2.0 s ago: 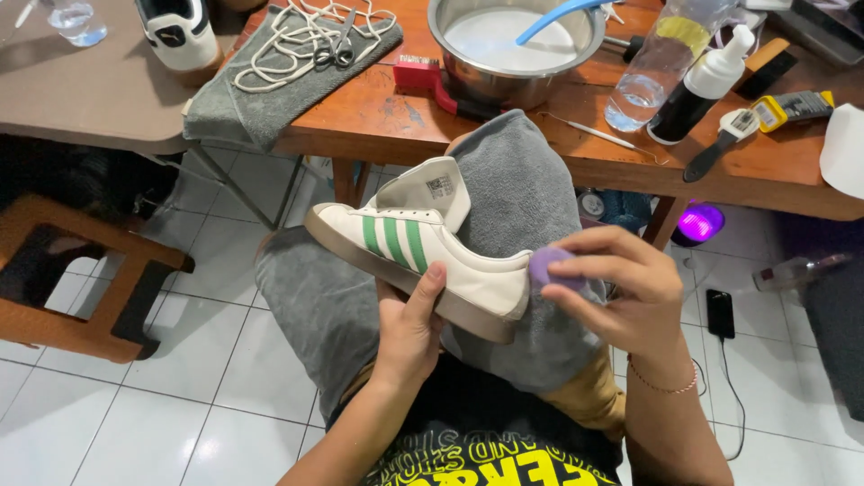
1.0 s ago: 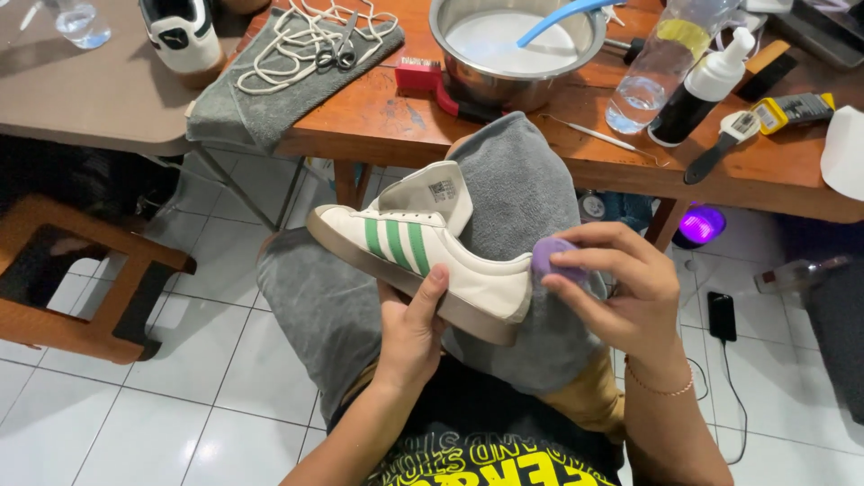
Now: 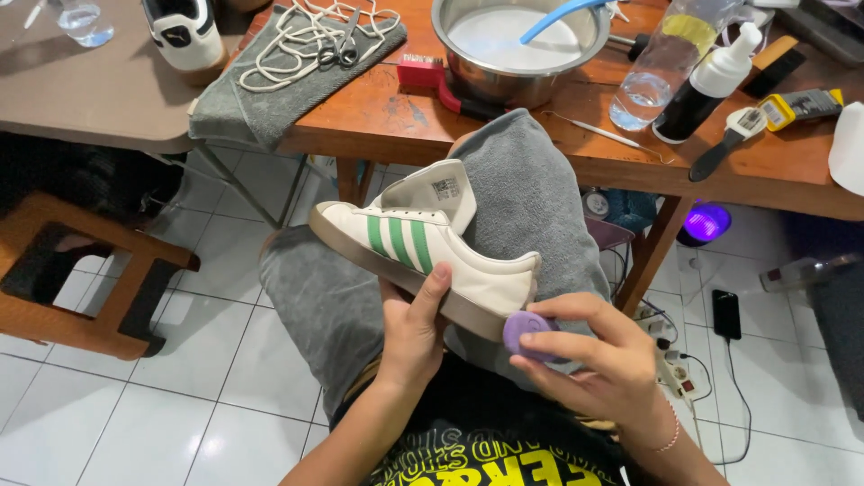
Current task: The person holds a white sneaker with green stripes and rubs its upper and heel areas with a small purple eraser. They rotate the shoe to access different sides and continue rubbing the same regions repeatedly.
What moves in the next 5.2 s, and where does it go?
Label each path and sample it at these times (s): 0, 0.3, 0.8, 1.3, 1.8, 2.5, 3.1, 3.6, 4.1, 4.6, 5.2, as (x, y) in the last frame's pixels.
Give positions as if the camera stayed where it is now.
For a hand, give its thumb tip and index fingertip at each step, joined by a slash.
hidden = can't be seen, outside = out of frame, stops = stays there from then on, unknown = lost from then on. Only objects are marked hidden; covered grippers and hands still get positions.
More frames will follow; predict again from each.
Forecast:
white sneaker with green stripes: (425, 255) (425, 254) (424, 255) (423, 256) (425, 256) (424, 256) (425, 256) (425, 256) (423, 255) (377, 245) (391, 269)
small purple eraser: (531, 336) (533, 325) (583, 276) (568, 304) (541, 330) (543, 323) (562, 307) (556, 295) (589, 224) (548, 162) (517, 169)
left hand: (440, 268)/(407, 237) (440, 267)/(407, 238) (446, 257)/(404, 240) (442, 269)/(408, 239) (442, 268)/(405, 237) (441, 270)/(407, 240) (451, 257)/(404, 241) (447, 255)/(406, 240) (435, 256)/(409, 237) (339, 245)/(387, 215) (350, 285)/(406, 245)
right hand: (516, 356)/(527, 339) (520, 347)/(531, 328) (616, 261)/(581, 251) (555, 318)/(573, 284) (523, 341)/(537, 307) (520, 335)/(536, 303) (543, 317)/(553, 283) (540, 304)/(545, 272) (573, 229)/(592, 196) (536, 167)/(546, 166) (506, 194)/(515, 164)

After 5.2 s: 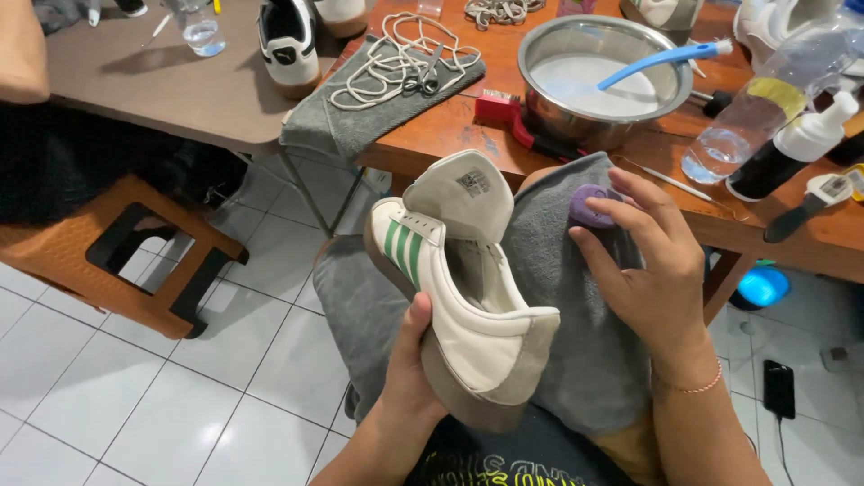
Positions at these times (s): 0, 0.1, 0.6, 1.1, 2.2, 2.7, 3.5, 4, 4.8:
white sneaker with green stripes: (456, 286) (456, 287) (453, 280) (460, 280) (441, 282) (436, 283) (431, 272) (419, 281) (412, 291)
left hand: (419, 296)/(470, 266) (420, 297)/(474, 269) (426, 288)/(481, 261) (430, 285)/(484, 257) (428, 296)/(445, 248) (434, 293)/(433, 235) (443, 290)/(429, 237) (371, 244)/(458, 248) (361, 258)/(477, 237)
right hand: (578, 229)/(593, 202) (583, 234)/(596, 204) (510, 442)/(515, 334) (538, 414)/(552, 311) (587, 374)/(615, 322) (541, 443)/(520, 367) (571, 376)/(605, 361) (549, 316)/(561, 293) (530, 309)/(539, 291)

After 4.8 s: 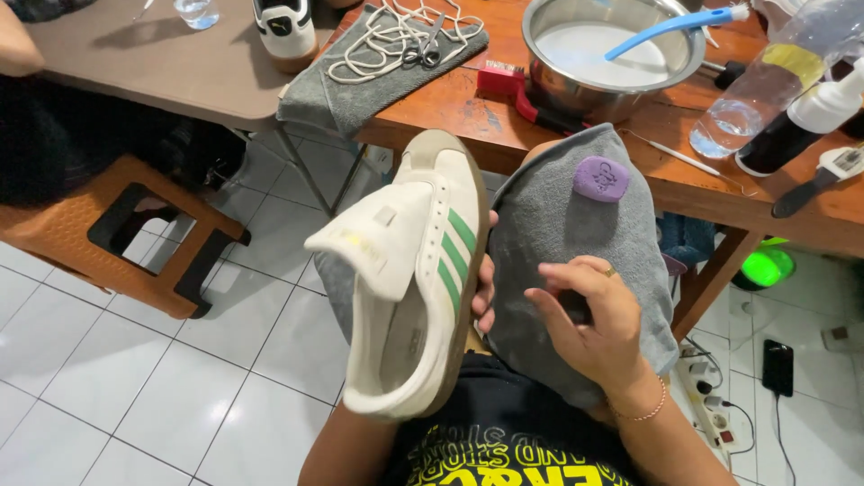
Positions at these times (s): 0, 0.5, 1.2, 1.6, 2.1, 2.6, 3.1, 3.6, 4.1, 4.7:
white sneaker with green stripes: (412, 270) (421, 304) (484, 370) (495, 370) (506, 371) (505, 373) (507, 371) (505, 367) stops
small purple eraser: (601, 178) (601, 178) (597, 182) (641, 248) (626, 315) (623, 311) (623, 316) (638, 294) (636, 302) (626, 308)
left hand: (361, 236)/(478, 214) (400, 252)/(498, 249) (467, 295)/(534, 313) (492, 292)/(533, 324) (511, 297)/(546, 332) (515, 296)/(553, 323) (514, 297)/(551, 325) (512, 294)/(549, 323) (508, 291)/(543, 322) (507, 293)/(541, 316)
right hand: (532, 287)/(541, 269) (535, 299)/(538, 311) (586, 207)/(610, 166) (630, 269)/(642, 248) (601, 340)/(656, 310) (621, 341)/(648, 305) (609, 337)/(641, 316) (626, 315)/(656, 292) (623, 322)/(657, 296) (621, 327)/(655, 304)

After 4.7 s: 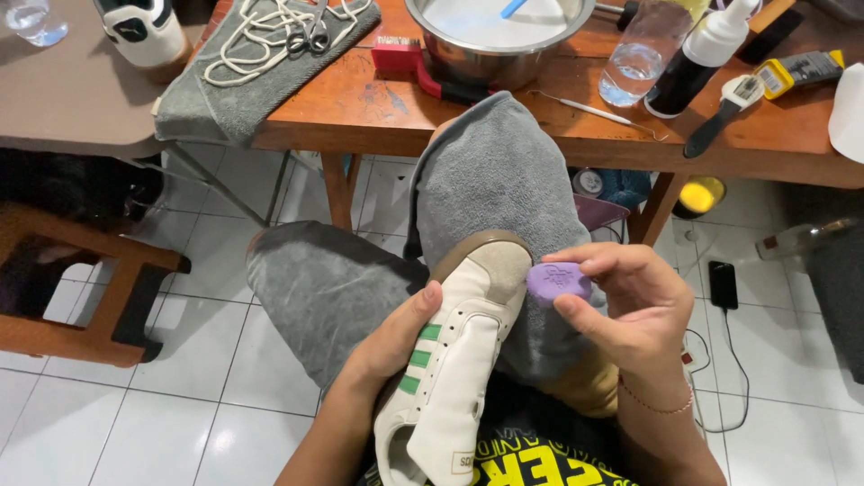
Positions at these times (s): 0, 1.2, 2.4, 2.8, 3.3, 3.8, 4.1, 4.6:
small purple eraser: (558, 282) (563, 277) (544, 302) (536, 309) (540, 285) (561, 232) (531, 257) (559, 252)
left hand: (439, 287)/(484, 299) (437, 283)/(484, 296) (447, 289)/(488, 321) (447, 288)/(491, 319) (444, 288)/(496, 295) (446, 289)/(487, 319) (449, 292)/(504, 303) (449, 290)/(495, 301)
right hand: (557, 302)/(586, 273) (558, 295)/(593, 271) (526, 327)/(569, 312) (518, 338)/(560, 314) (526, 312)/(560, 293) (546, 253)/(588, 231) (526, 282)/(555, 255) (555, 271)/(585, 249)

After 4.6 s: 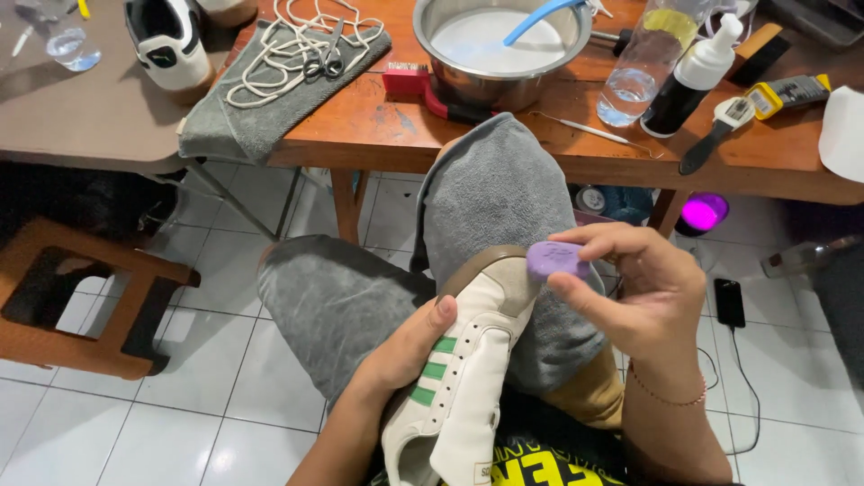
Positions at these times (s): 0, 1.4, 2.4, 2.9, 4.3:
white sneaker with green stripes: (456, 371) (456, 369) (425, 344) (428, 347) (360, 307)
small purple eraser: (556, 261) (562, 280) (601, 131) (554, 137) (554, 137)
left hand: (453, 298)/(497, 310) (446, 291)/(493, 304) (380, 279)/(457, 267) (378, 293)/(453, 258) (286, 253)/(362, 201)
right hand: (552, 280)/(580, 258) (560, 308)/(572, 304) (594, 139)/(619, 117) (580, 133)/(566, 182) (464, 402)/(467, 309)

